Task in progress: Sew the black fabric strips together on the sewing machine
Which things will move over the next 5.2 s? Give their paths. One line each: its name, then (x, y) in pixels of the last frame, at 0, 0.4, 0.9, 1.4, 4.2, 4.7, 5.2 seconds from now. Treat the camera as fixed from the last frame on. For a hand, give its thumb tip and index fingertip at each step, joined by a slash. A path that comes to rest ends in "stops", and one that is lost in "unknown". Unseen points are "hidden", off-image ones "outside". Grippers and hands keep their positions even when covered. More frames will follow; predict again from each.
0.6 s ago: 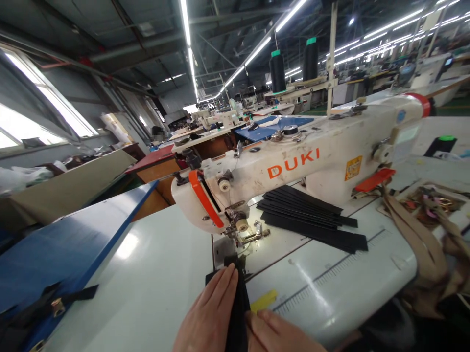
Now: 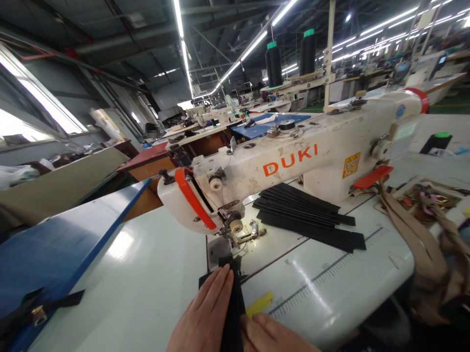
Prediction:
black fabric panel with zipper: (228, 308) (229, 312) (233, 328) (234, 339) (225, 320) (226, 318) (225, 308)
left hand: (212, 312)/(235, 274) (211, 313)/(236, 272) (212, 310)/(235, 277) (223, 295)/(240, 275) unknown

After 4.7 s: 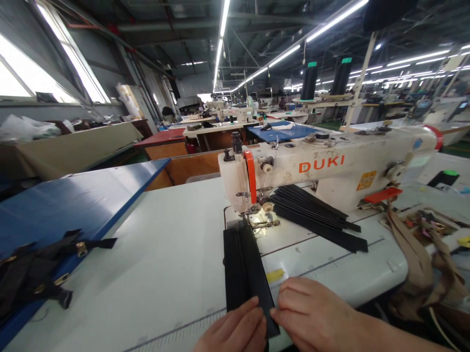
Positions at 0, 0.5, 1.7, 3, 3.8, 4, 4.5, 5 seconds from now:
black fabric panel with zipper: (245, 277) (244, 269) (239, 223) (167, 333) (213, 280) (211, 277) (211, 282) (212, 282)
right hand: (288, 324)/(278, 328) (284, 313)/(271, 313) (259, 238)/(260, 244) (271, 252)/(268, 260) (226, 349)/(218, 307) (224, 349)/(217, 305) (226, 350)/(215, 308) (226, 349)/(217, 309)

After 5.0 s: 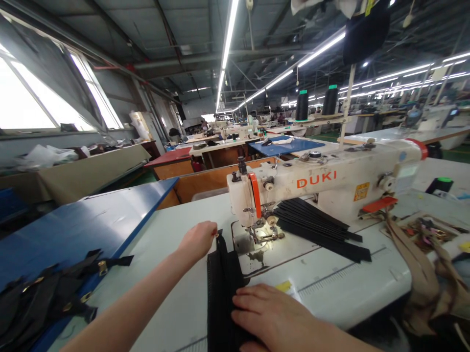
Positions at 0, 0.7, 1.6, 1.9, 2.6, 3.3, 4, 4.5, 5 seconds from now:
black fabric panel with zipper: (223, 296) (232, 292) (233, 312) (214, 331) (223, 322) (228, 308) (250, 306) (251, 297) (252, 292)
black fabric strip: hidden (323, 239) (325, 244) (303, 263) (227, 329) (232, 311) (256, 309) (258, 298) (257, 294)
left hand: (220, 235)/(217, 233) (230, 291)/(234, 262) (236, 307)/(243, 279) (245, 342)/(256, 300) (215, 322)/(232, 296) (218, 281)/(232, 268) (238, 285)/(257, 269) stops
right hand: outside/(230, 322) (351, 250)/(341, 238) (369, 244)/(357, 241) unknown

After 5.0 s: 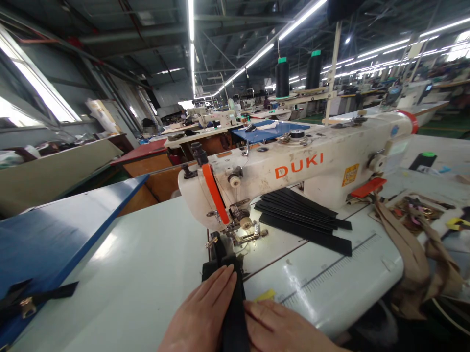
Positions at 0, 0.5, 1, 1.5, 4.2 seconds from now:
black fabric panel with zipper: (228, 313) (229, 316) (230, 327) (229, 319) (235, 302)
black fabric strip: (235, 313) (237, 317) (239, 328) (239, 319) (246, 299)
left hand: (213, 304)/(238, 279) (214, 305)/(240, 279) (219, 298)/(239, 276) (229, 283)/(240, 266) unknown
right hand: outside/(233, 322) (240, 351)/(233, 326) (248, 311)/(240, 298) (242, 299)/(241, 296) (283, 346)/(268, 346)

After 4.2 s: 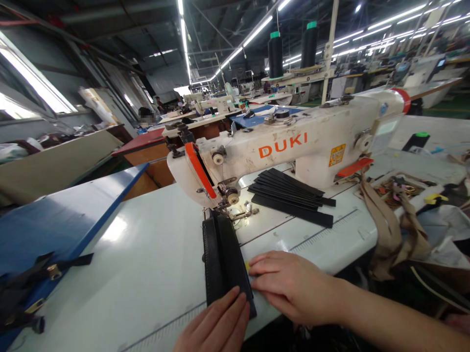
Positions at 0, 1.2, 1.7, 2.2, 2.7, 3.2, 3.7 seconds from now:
black fabric panel with zipper: (223, 264) (218, 269) (219, 267) (217, 249) (212, 223) (213, 215) (182, 258)
black fabric strip: (233, 262) (229, 267) (231, 265) (228, 248) (223, 225) (224, 219) (193, 252)
right hand: (261, 295)/(250, 296) (267, 316)/(255, 318) (264, 313)/(258, 318) (252, 280)/(247, 283) (237, 238)/(237, 241) (240, 229)/(242, 234) (239, 235)/(236, 243)

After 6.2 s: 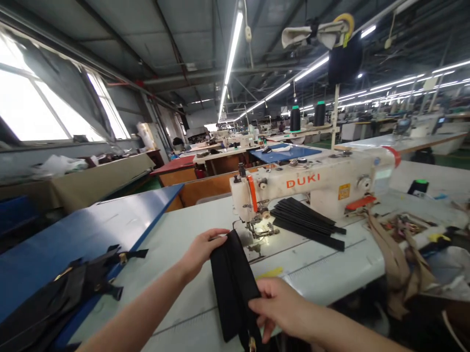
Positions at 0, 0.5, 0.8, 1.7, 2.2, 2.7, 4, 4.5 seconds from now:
black fabric panel with zipper: (234, 284) (241, 271) (243, 267) (242, 268) (237, 269) (231, 264) (240, 273) (248, 279)
black fabric strip: (244, 276) (248, 262) (250, 264) (250, 263) (245, 261) (242, 255) hidden hidden
black fabric strip: hidden hidden hidden (318, 216) (288, 300) (244, 314) (240, 287) (251, 290)
left hand: (230, 236)/(229, 234) (241, 267)/(247, 250) (244, 268)/(246, 249) (235, 264)/(239, 248) (262, 322)/(286, 300) (237, 307)/(252, 285) (234, 269)/(245, 248) (238, 280)/(254, 259)
right hand: (235, 307)/(238, 309) (242, 276)/(245, 284) (294, 256)/(292, 260) (352, 215)/(342, 215) (267, 247)/(268, 249) (258, 249)/(250, 253) (250, 275)/(246, 268) (254, 302)/(252, 288)

